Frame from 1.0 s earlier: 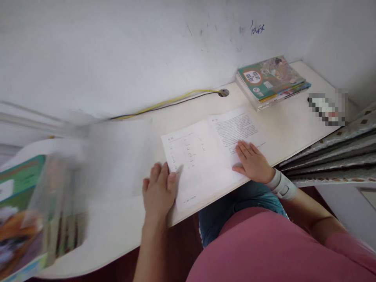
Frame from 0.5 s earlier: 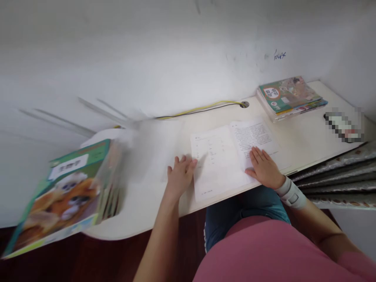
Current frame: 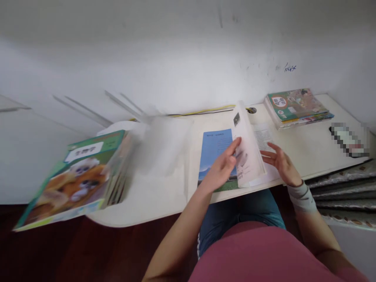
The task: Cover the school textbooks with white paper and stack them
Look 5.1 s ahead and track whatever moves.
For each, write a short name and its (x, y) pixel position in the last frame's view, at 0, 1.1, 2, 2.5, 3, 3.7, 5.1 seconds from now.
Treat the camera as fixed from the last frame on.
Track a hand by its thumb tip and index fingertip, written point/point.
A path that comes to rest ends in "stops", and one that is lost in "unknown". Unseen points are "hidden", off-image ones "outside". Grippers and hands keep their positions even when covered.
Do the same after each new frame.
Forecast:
blue physics textbook: (236, 154) (246, 154) (254, 149) (255, 149) (255, 148) (245, 155) (243, 154)
clear plastic book cover: (193, 163) (193, 163) (193, 163) (193, 163) (193, 163) (191, 164) (183, 166)
left hand: (230, 156)/(238, 138) (215, 170)/(215, 164) (247, 154)/(253, 160) (251, 156)/(255, 161) (253, 166)/(253, 165) (211, 187)/(199, 175) (217, 189)/(205, 174)
right hand: (278, 151)/(265, 144) (282, 154)/(284, 139) (263, 175)/(257, 156) (265, 177)/(258, 160) (262, 177)/(261, 153) (224, 187)/(221, 170) (217, 179)/(215, 159)

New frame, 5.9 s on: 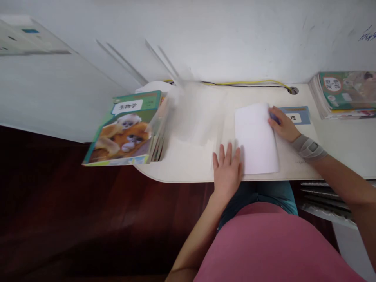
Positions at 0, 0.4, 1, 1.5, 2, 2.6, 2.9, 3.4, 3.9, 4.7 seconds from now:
blue physics textbook: (275, 139) (275, 140) (272, 140) (271, 139) (270, 140) (272, 142) (271, 142) (276, 155) (283, 136) (279, 138)
clear plastic book cover: (225, 137) (223, 142) (223, 142) (223, 142) (220, 140) (219, 145) (219, 145) (251, 152) (289, 128) (281, 132)
left hand: (243, 162)/(241, 148) (279, 176)/(281, 151) (269, 175)/(269, 153) (264, 175)/(261, 152) (211, 151)/(210, 154) (210, 153)/(210, 157) (212, 154)/(211, 161) (254, 175)/(262, 171) (248, 121)/(244, 121) (252, 117)/(247, 109)
right hand: (267, 119)/(266, 108) (266, 125)/(264, 111) (260, 137)/(258, 121) (257, 142)/(254, 124) (261, 178)/(254, 156) (275, 174)/(264, 168) (271, 179)/(264, 159) (274, 179)/(269, 161) (319, 138)/(315, 132) (309, 129)/(319, 115)

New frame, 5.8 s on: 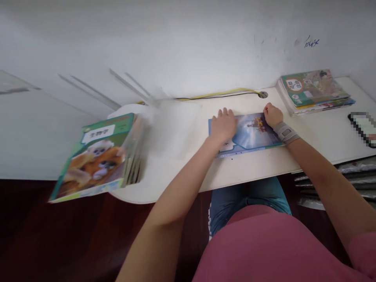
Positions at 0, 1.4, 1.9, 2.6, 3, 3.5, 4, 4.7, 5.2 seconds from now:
blue physics textbook: (247, 133) (244, 141) (245, 141) (243, 139) (242, 138) (244, 138) stops
clear plastic book cover: (247, 131) (244, 141) (245, 139) (243, 137) (242, 136) (244, 136) stops
left hand: (234, 120)/(228, 112) (243, 133)/(240, 122) (218, 132)/(209, 125) (216, 123)/(215, 119) (212, 122)/(212, 121) (215, 119)/(211, 125) (231, 120)/(225, 123) (243, 116)/(239, 121) (240, 117)/(237, 120)
right hand: (265, 110)/(264, 110) (239, 127)/(236, 122) (260, 122)/(257, 116) (261, 119)/(257, 116) (264, 115)/(263, 116) (260, 113)/(267, 116) (259, 115)/(268, 117) (244, 113)/(247, 114) (243, 116)/(250, 119)

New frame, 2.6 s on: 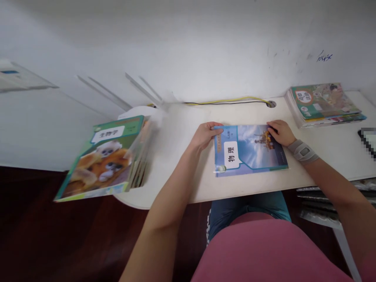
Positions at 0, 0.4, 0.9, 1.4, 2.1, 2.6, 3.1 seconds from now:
left hand: (224, 131)/(223, 127) (220, 130)/(220, 129) (224, 127)/(218, 132) (239, 129)/(233, 131) (251, 125)/(247, 130) (248, 126)/(244, 128) (229, 125)/(223, 129)
right hand: (268, 129)/(265, 125) (272, 126)/(271, 127) (269, 123)/(276, 126) (267, 125)/(276, 128) (252, 122)/(255, 123) (251, 125)/(257, 128) (251, 126)/(260, 126)

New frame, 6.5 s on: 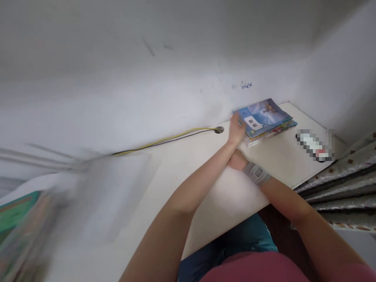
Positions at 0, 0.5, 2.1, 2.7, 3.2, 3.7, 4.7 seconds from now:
blue physics textbook: (263, 116) (251, 122) stops
green biology textbook with monkeys: (12, 223) (12, 223) (12, 223) (12, 223) outside outside (175, 208)
clear plastic book cover: (263, 116) (251, 122) stops
clear plastic book cover: hidden hidden (155, 193) (196, 191) (221, 174) stops
left hand: (247, 126)/(247, 118) (234, 141)/(237, 133) (87, 217)/(99, 213) (136, 226)/(133, 218) outside outside (151, 220)/(153, 203)

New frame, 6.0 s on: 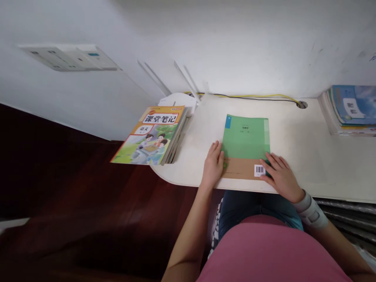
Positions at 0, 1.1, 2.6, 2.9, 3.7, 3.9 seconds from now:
green biology textbook with monkeys: (246, 147) (256, 147) (257, 146) (257, 146) (262, 149) (261, 149)
left hand: (222, 153)/(223, 144) (278, 169)/(289, 157) (288, 173)/(297, 163) (293, 178)/(294, 163) (299, 177)/(299, 165) (297, 175)/(297, 165)
right hand: (262, 176)/(260, 161) (297, 167)/(302, 156) (299, 167)/(304, 156) (301, 167)/(302, 155) (305, 166)/(306, 151) (303, 166)/(304, 153)

